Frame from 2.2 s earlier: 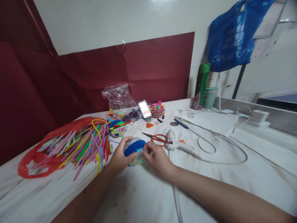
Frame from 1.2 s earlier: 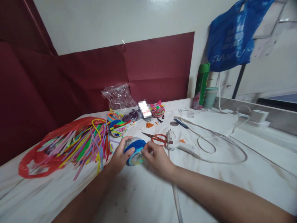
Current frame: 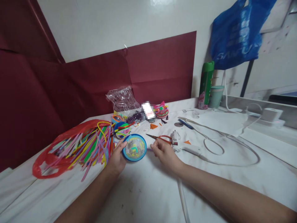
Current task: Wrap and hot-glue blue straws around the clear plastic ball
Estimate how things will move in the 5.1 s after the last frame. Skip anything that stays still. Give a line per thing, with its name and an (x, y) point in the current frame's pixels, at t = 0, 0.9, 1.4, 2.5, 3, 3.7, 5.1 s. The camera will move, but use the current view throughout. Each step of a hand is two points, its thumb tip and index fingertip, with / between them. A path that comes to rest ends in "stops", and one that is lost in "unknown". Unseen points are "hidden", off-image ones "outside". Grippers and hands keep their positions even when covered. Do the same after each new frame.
white hot glue gun: (178, 143) (178, 143) (178, 143) (178, 143) (178, 143) (177, 143) (170, 156)
left hand: (127, 142)/(128, 137) (132, 144)/(131, 140) (134, 145)/(131, 140) (137, 146)/(132, 140) (133, 144)/(131, 140) (133, 146)/(131, 138) (141, 155)/(135, 139)
right hand: (151, 144)/(156, 151) (150, 155)/(149, 152) (153, 151)/(150, 151) (150, 155)/(150, 154) (153, 148)/(150, 147) (188, 151)/(185, 150) (174, 162)/(180, 167)

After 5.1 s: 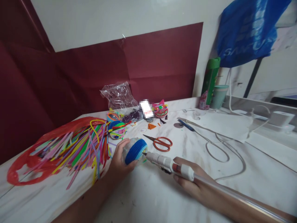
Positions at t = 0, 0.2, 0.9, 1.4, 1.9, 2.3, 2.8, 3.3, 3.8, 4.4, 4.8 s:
white hot glue gun: (170, 166) (169, 167) (175, 160) (171, 167) (170, 172) (171, 171) (172, 170) (172, 169) (172, 168) (170, 171) (171, 167)
left hand: (136, 160)/(130, 142) (136, 160)/(128, 140) (131, 161)/(137, 155) (132, 158)/(124, 140) stops
right hand: (174, 173)/(181, 179) (174, 174)/(180, 181) (178, 166)/(180, 174) (175, 174)/(181, 181) (175, 179)/(182, 186) (177, 179)/(183, 186) (176, 178)/(183, 185) (177, 177)/(183, 185) (176, 176)/(183, 184) (176, 178)/(183, 187) (175, 175)/(182, 183)

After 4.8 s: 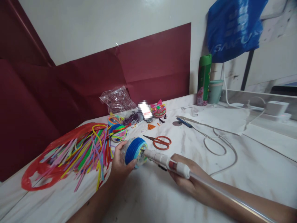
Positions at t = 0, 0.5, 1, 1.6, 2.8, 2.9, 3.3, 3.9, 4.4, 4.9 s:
clear plastic ball wrapped in blue straws: (134, 152) (134, 153) (134, 152) (133, 150) (132, 155) (133, 155) (134, 155) (138, 157) (136, 158) (136, 159)
white hot glue gun: (166, 164) (165, 166) (165, 162) (177, 141) (178, 146) stops
left hand: (135, 158)/(126, 143) (135, 158)/(126, 143) (136, 158)/(126, 143) (128, 151)/(123, 141) (134, 163)/(125, 146) (135, 163)/(127, 145) (136, 163)/(128, 145) (138, 162)/(132, 145) stops
right hand: (171, 170)/(177, 177) (171, 173)/(177, 180) (171, 171)/(176, 178) (180, 147)/(180, 149) (141, 160)/(143, 146) (143, 160)/(144, 147) (144, 159)/(145, 147) (146, 162)/(146, 151) (144, 161)/(145, 152) (148, 153)/(149, 148)

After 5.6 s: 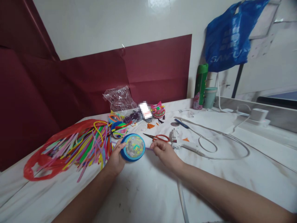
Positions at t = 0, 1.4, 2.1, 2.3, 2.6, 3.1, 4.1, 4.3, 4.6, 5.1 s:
clear plastic ball wrapped in blue straws: (133, 147) (139, 151) (139, 152) (139, 152) (138, 150) (132, 148) (131, 147) (132, 148) (135, 148) (135, 148)
white hot glue gun: (177, 142) (177, 142) (177, 142) (177, 142) (177, 142) (177, 142) (169, 139) (158, 148) (159, 151) (158, 152)
left hand: (125, 143)/(126, 136) (140, 154)/(132, 139) (140, 155)/(134, 140) (139, 155)/(133, 140) (136, 152)/(131, 139) (132, 145)/(126, 136) (133, 151)/(125, 137) (131, 149)/(125, 137) (134, 149)/(129, 137) (136, 149)/(129, 137)
right hand: (154, 150)/(151, 150) (144, 155)/(146, 139) (145, 151)/(145, 141) (150, 142)/(151, 145) (157, 133)/(159, 139) (184, 131)/(184, 134) (171, 145)/(169, 148) (162, 155)/(160, 156) (164, 159)/(162, 162) (163, 160)/(162, 163)

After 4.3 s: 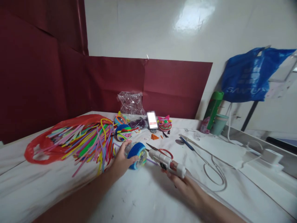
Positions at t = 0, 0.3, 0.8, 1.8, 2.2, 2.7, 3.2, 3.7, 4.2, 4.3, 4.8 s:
right hand: (169, 172)/(165, 172) (171, 177)/(168, 180) (169, 177)/(167, 181) (170, 178)/(170, 183) (170, 178)/(170, 182) (172, 176)/(169, 180) (173, 176)/(170, 180) (174, 175)/(170, 179) (175, 175)/(171, 179) (175, 175)/(171, 179) (173, 178)/(169, 181)

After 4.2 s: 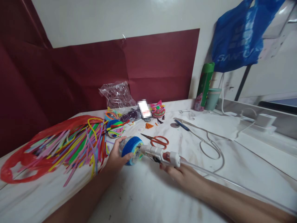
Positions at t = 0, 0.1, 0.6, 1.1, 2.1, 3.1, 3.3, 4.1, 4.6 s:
clear plastic ball wrapped in blue straws: (131, 151) (131, 150) (131, 150) (131, 150) (132, 150) (129, 155) (132, 160) stops
white hot glue gun: (160, 155) (160, 154) (160, 157) (159, 156) (165, 147) (152, 158) hidden hidden hidden
left hand: (132, 152)/(126, 138) (132, 152)/(126, 138) (132, 152)/(125, 138) (132, 152)/(126, 138) (132, 152)/(126, 138) (128, 155)/(124, 143) (132, 160)/(126, 144) unknown
right hand: (167, 164)/(164, 169) (167, 165)/(164, 169) (166, 168)/(162, 171) (165, 167)/(162, 172) (171, 153)/(167, 155) (126, 131)/(128, 132) (106, 146)/(108, 150) (104, 150)/(107, 153) (101, 145)/(100, 147)

